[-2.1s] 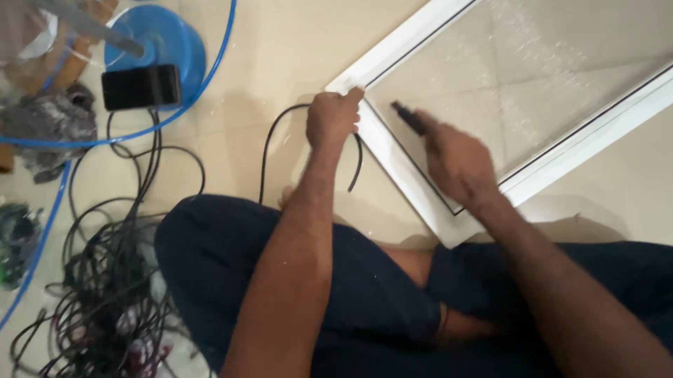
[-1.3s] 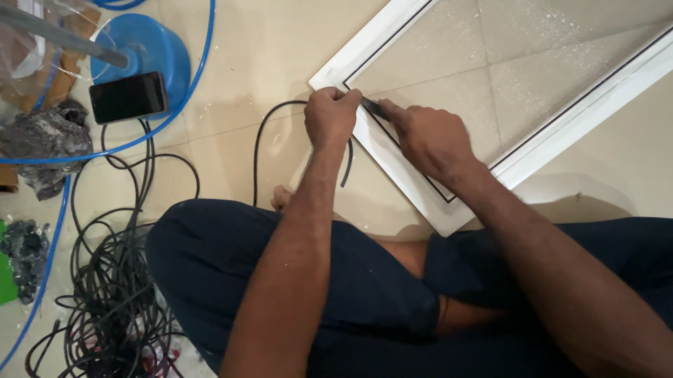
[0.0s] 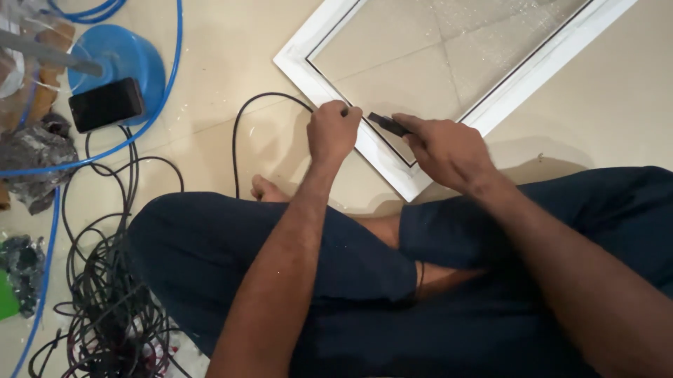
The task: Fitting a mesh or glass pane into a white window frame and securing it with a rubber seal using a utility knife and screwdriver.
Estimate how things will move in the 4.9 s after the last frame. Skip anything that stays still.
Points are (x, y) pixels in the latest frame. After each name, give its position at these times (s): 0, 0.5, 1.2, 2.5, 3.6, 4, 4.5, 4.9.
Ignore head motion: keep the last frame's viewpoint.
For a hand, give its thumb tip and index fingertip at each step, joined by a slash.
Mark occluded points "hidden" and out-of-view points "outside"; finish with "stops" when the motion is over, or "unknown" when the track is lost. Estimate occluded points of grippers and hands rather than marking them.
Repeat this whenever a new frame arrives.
black utility knife with orange end: (393, 127) (381, 122) (447, 125) (433, 160) (416, 146) (415, 147) (407, 151) (403, 148)
translucent mesh offcut strip: hidden hidden hidden (432, 115) (432, 115) (433, 74) (431, 76) (431, 68)
left hand: (357, 109)/(349, 120) (351, 101)/(345, 118) (361, 109)/(360, 130) (389, 149)/(384, 154) (382, 138)/(375, 140) stops
right hand: (407, 138)/(398, 113) (396, 129)/(382, 109) (459, 149)/(451, 118) (446, 172)/(439, 149) (428, 160)/(419, 136) (428, 159)/(417, 137) (427, 181)/(416, 141) (423, 186)/(411, 140)

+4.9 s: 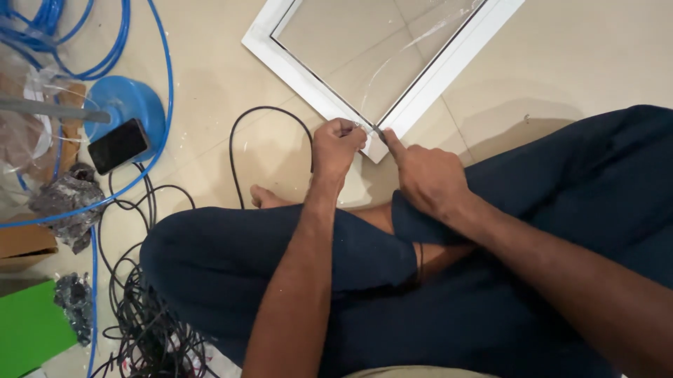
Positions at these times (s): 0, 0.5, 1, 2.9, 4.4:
black utility knife with orange end: (384, 138) (381, 139) (464, 84) outside (524, 92)
translucent mesh offcut strip: (394, 56) (391, 57) (342, 56) hidden (346, 142)
left hand: (365, 135)/(363, 133) (357, 133)/(359, 132) (310, 88)/(315, 93) unknown
right hand: (409, 172)/(391, 129) (400, 172)/(385, 130) (464, 100)/(460, 83) outside (526, 91)/(513, 88)

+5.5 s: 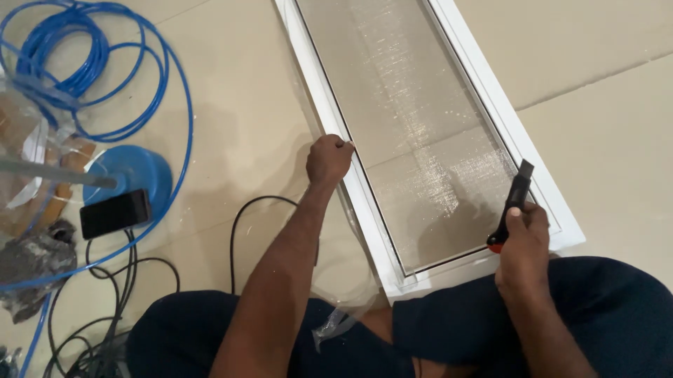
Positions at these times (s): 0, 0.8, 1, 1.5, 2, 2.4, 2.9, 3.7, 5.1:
black utility knife with orange end: (513, 204) (345, 132) (339, 131) (340, 134) (341, 142) (371, 154) (362, 164) (386, 215) (378, 186)
thin translucent mesh edge strip: (351, 149) (321, 125) (320, 126) (323, 127) (319, 128) (319, 131) (337, 151) (332, 153) (349, 170)
left hand: (353, 145)/(345, 153) (316, 123)/(313, 132) (316, 121)/(317, 131) (317, 122)/(316, 138) (315, 123)/(315, 131) (318, 124)/(319, 142) (333, 145)/(328, 153) (327, 145)/(329, 154) (345, 162)/(347, 170)
right hand: (517, 211)/(515, 205) (351, 142)/(353, 127) (343, 139)/(347, 124) (345, 142)/(344, 127) (352, 154)/(348, 136) (372, 170)/(372, 151) (374, 175)/(370, 156) (403, 229)/(392, 204) (397, 200)/(384, 178)

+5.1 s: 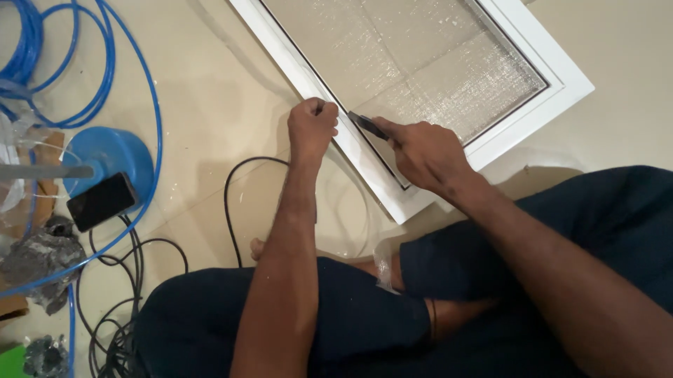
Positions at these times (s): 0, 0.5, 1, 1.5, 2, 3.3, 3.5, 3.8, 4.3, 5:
black utility knife with orange end: (373, 128) (430, 182) (429, 166) (414, 160) (412, 160) (484, 139) (457, 164) (432, 175) (424, 182) (442, 157)
thin translucent mesh edge strip: (339, 113) (338, 115) (375, 156) (371, 140) (371, 138) (375, 173) (361, 173) (363, 171) (363, 167) (359, 153)
left hand: (332, 105)/(336, 114) (327, 103)/(336, 114) (376, 147)/(370, 156) (370, 133)/(367, 144) (371, 132)/(366, 144) (407, 182)/(387, 162) (397, 169)/(388, 166) (395, 167)/(385, 168) (390, 167)/(383, 160) (357, 155)/(353, 146)
right hand: (397, 141)/(379, 117) (458, 204)/(438, 171) (450, 183)/(437, 155) (438, 175)/(420, 149) (434, 173)/(415, 147) (491, 153)/(486, 141) (474, 178)/(468, 151) (451, 192)/(437, 162) (446, 205)/(430, 170) (455, 186)/(453, 147)

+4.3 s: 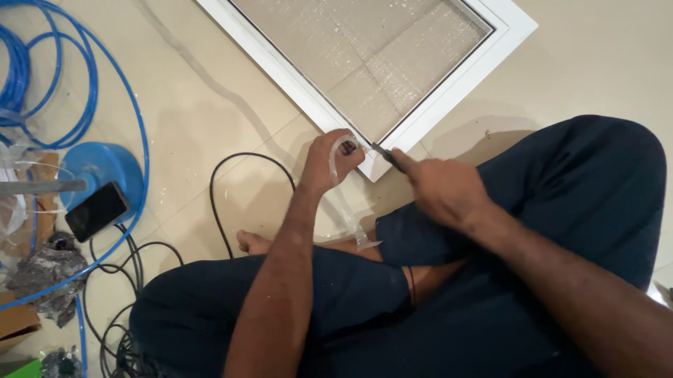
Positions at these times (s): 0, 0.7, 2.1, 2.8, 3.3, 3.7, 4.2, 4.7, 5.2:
black utility knife with orange end: (392, 159) (405, 132) (409, 142) (401, 144) (393, 149) (386, 151) (386, 159) (387, 153) (383, 160)
thin translucent mesh edge strip: (335, 152) (331, 140) (346, 141) (361, 146) (349, 143) (348, 138) (354, 145) (352, 146) (353, 153)
left hand: (361, 149)/(354, 143) (329, 141)/(324, 134) (367, 147)/(339, 150) (371, 146)/(361, 152) (355, 142)/(351, 147) (353, 139)/(350, 144) (353, 141)/(353, 144) (349, 139)/(350, 142) (347, 138)/(350, 138)
right hand: (414, 178)/(397, 146) (420, 158)/(414, 121) (421, 156)/(415, 129) (414, 159)/(405, 133) (407, 164)/(398, 137) (397, 170)/(391, 141) (399, 177)/(396, 146) (401, 173)/(395, 141) (395, 176)/(390, 146)

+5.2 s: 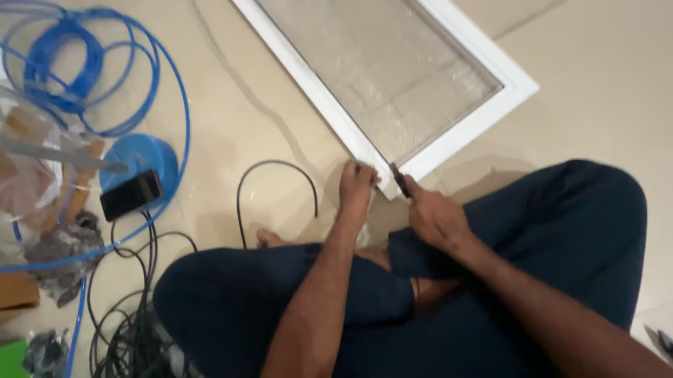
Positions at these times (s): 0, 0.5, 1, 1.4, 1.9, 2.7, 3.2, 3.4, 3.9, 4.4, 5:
black utility knife with orange end: (402, 183) (438, 152) (455, 145) (459, 141) (488, 141) hidden hidden hidden outside (546, 54) (374, 81)
white window frame with mesh: (373, 55) (373, 55) (373, 55) (373, 55) outside (366, 21) (361, 40) (373, 45) (390, 44) stops
translucent mesh offcut strip: (271, 116) (271, 106) (203, 87) (186, 117) stops
thin translucent mesh edge strip: (372, 174) hidden hidden hidden hidden (390, 121) (363, 183) (362, 192) (384, 207) (387, 226) (387, 226)
left hand: (370, 160)/(372, 161) (313, 138)/(313, 142) (155, 128)/(135, 120) (331, 103)/(324, 87) (352, 118)/(344, 126) (431, 140)/(435, 134) (344, 135)/(345, 129) (339, 129)/(339, 122) (355, 119)/(352, 120) (340, 89)/(335, 103) (338, 90)/(339, 102)
right hand: (410, 199)/(409, 172) (440, 170)/(442, 146) (457, 155)/(453, 142) (462, 148)/(457, 143) (490, 137)/(477, 136) outside outside outside outside (562, 73)/(553, 71) (379, 86)/(380, 73)

